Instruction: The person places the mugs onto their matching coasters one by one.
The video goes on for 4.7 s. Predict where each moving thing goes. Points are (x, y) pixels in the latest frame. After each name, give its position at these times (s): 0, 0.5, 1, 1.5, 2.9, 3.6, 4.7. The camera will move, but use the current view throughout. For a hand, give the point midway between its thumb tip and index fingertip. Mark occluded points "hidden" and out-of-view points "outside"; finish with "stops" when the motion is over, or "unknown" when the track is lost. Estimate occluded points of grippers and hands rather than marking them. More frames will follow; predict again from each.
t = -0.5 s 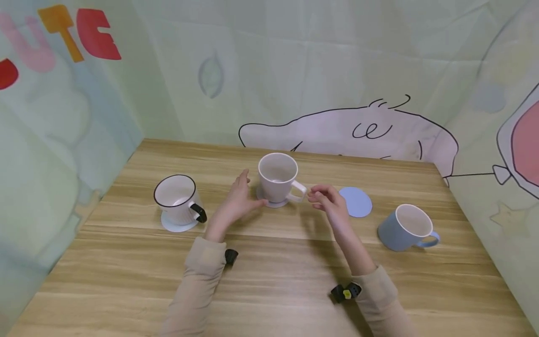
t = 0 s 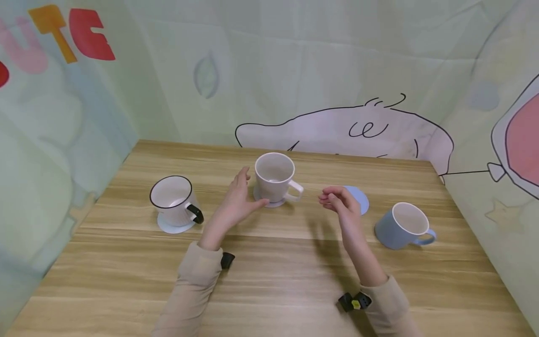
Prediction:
left hand: (248, 183) (254, 180) (261, 181) (266, 182) (299, 178) (313, 181) (327, 185)
right hand: (316, 192) (323, 194) (336, 196) (348, 198) (375, 205) (392, 209) (411, 212)

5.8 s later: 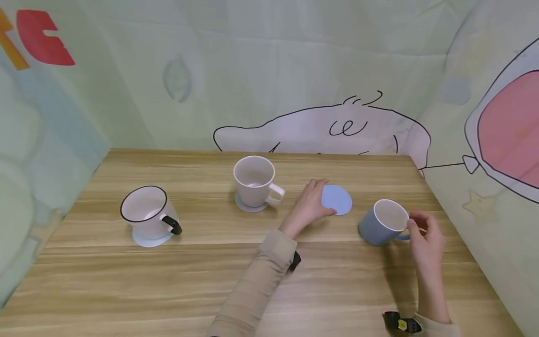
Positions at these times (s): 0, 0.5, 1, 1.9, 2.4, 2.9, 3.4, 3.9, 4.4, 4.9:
right hand: (398, 215) (398, 216) (397, 218) (395, 220) (395, 222) (396, 223) (391, 226) stops

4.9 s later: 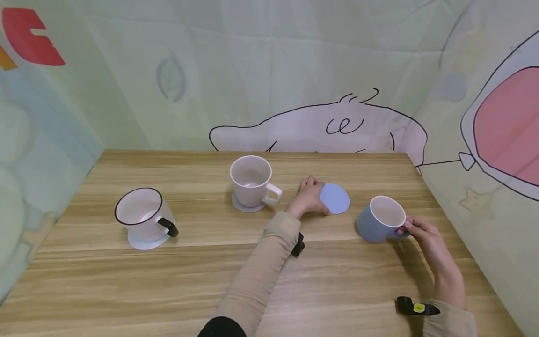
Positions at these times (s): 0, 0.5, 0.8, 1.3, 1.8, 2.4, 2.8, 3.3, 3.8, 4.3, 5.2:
blue mug with white interior: (381, 219) (380, 218) (381, 216) (380, 212) (376, 208) (369, 202) (365, 197) (358, 195) (353, 191) (347, 188) (341, 187)
right hand: (390, 225) (390, 224) (392, 223) (392, 220) (390, 216) (381, 210) (377, 207) (370, 203) (364, 199) (358, 196) (352, 194)

